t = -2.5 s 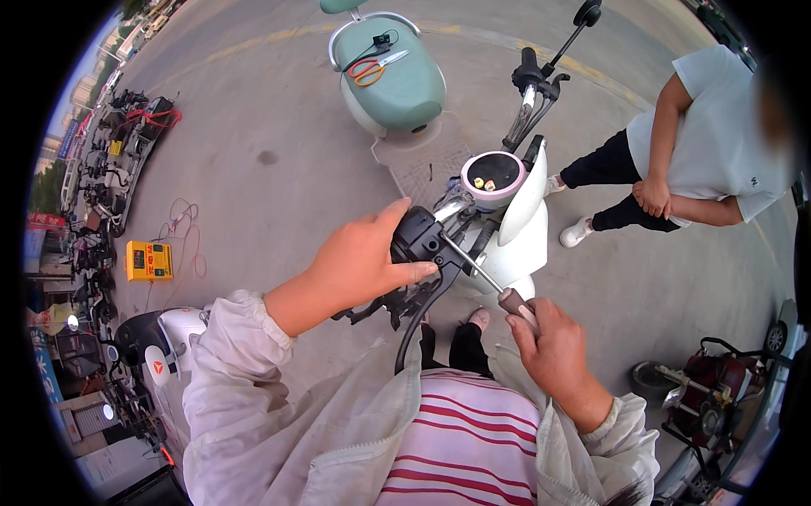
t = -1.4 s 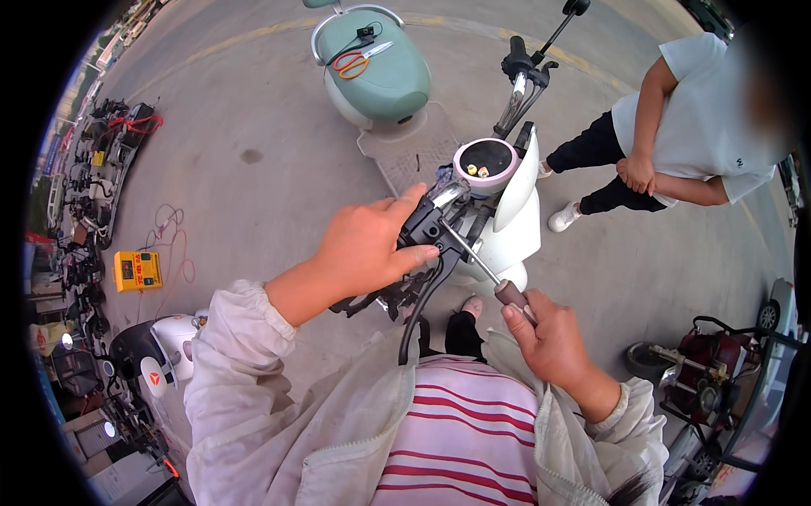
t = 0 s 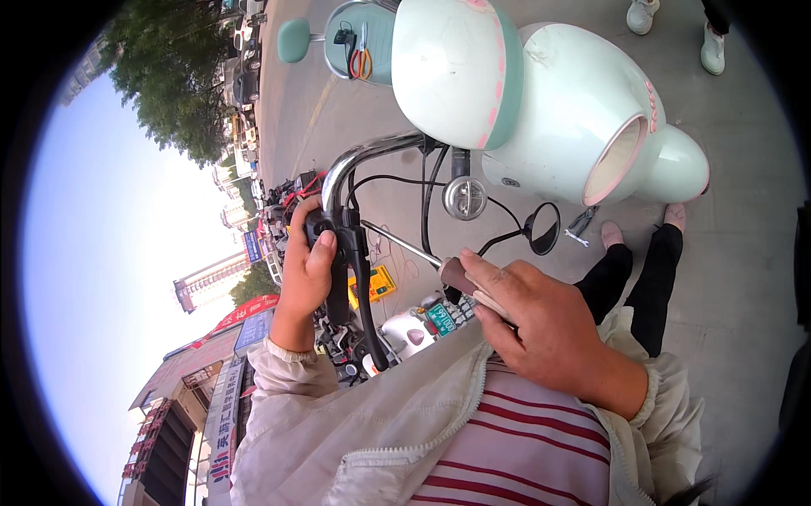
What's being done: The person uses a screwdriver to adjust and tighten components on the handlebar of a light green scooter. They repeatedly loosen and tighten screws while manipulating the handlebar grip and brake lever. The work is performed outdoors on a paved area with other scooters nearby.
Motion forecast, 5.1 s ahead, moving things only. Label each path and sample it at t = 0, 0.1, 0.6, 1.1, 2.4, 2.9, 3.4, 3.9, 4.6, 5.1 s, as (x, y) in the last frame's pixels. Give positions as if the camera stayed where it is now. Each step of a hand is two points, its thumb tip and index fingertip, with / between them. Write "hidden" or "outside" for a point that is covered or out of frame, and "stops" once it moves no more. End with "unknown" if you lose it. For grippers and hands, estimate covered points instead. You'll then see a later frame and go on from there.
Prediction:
brown-handled screwdriver: (447, 268) (446, 265) (438, 272) (433, 270) (511, 240) (520, 219) (517, 237) (492, 244) (479, 234) (478, 249)
scooter handlebar with black grip and brake lever: (329, 234) (322, 232) (319, 237) (333, 234) (384, 204) (393, 197) (396, 203) (396, 206) (393, 213) (392, 214)
left hand: (330, 229)/(324, 198) (320, 232)/(317, 201) (316, 238)/(313, 201) (332, 237)/(329, 202) (379, 221)/(392, 176) (351, 165)/(412, 187) (352, 179)/(410, 189) (410, 234)/(368, 196) (404, 238)/(361, 196) (405, 240)/(361, 195)
right hand: (484, 312)/(474, 255) (482, 310)/(467, 254) (477, 315)/(459, 259) (477, 313)/(473, 263) (517, 256)/(541, 273) (532, 254)/(548, 226) (526, 277)/(543, 259) (502, 280)/(524, 250) (482, 274)/(516, 238) (483, 272)/(510, 292)

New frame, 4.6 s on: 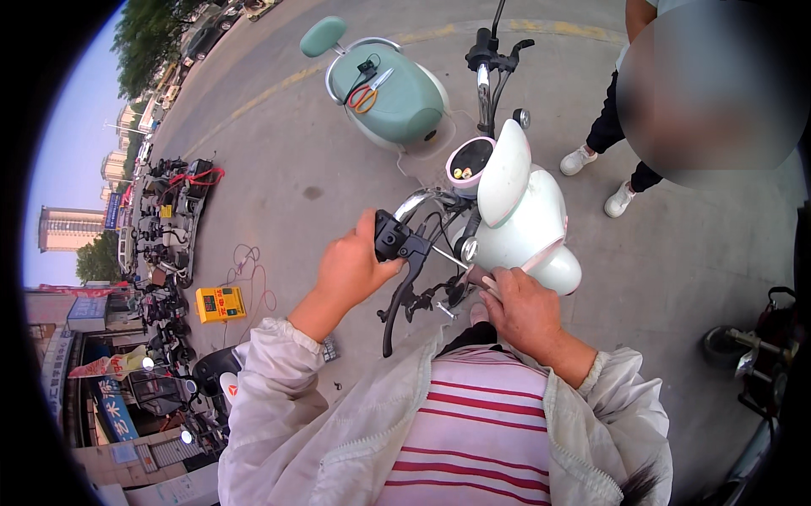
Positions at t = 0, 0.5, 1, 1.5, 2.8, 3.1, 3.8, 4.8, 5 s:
right hand: (475, 295)/(491, 281) (474, 295)/(476, 314) (478, 288)/(477, 317) (475, 299)/(491, 288) (475, 300)/(491, 297) (475, 294)/(488, 307) (478, 282)/(492, 311) (478, 291)/(506, 295) (476, 289)/(496, 308)

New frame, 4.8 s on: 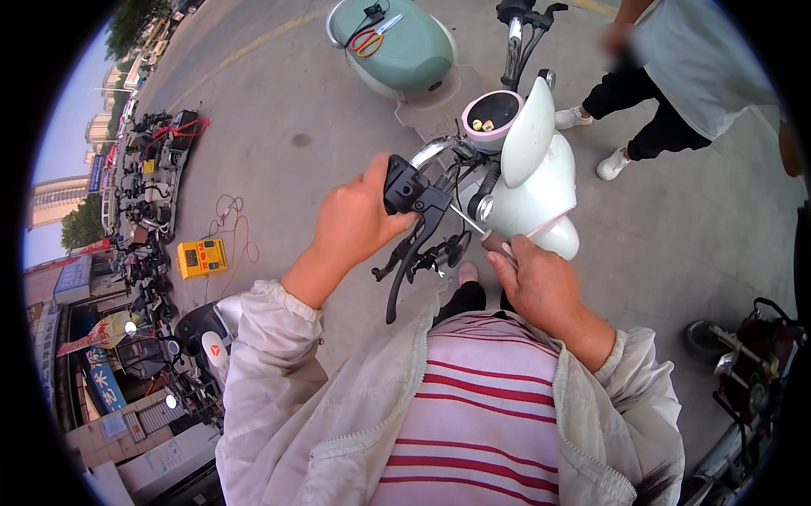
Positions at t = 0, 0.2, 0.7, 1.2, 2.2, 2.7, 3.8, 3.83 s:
brown-handled screwdriver: (489, 238) (487, 241) (485, 240) (529, 263) (456, 168) (462, 163) (623, 250) (622, 254)
left hand: (407, 214)/(389, 160) (407, 212)/(390, 159) (409, 210)/(389, 155) (387, 214)/(354, 169) (391, 156)/(395, 137) (416, 225)/(364, 167) (426, 256)/(408, 216) (429, 268)/(417, 230)
right hand: (492, 255)/(519, 261) (491, 253)/(508, 274) (487, 249)/(503, 274) (533, 275)/(542, 288) (435, 183)/(445, 204) (435, 180)/(449, 199) (610, 258)/(613, 261) (613, 263)/(617, 264)

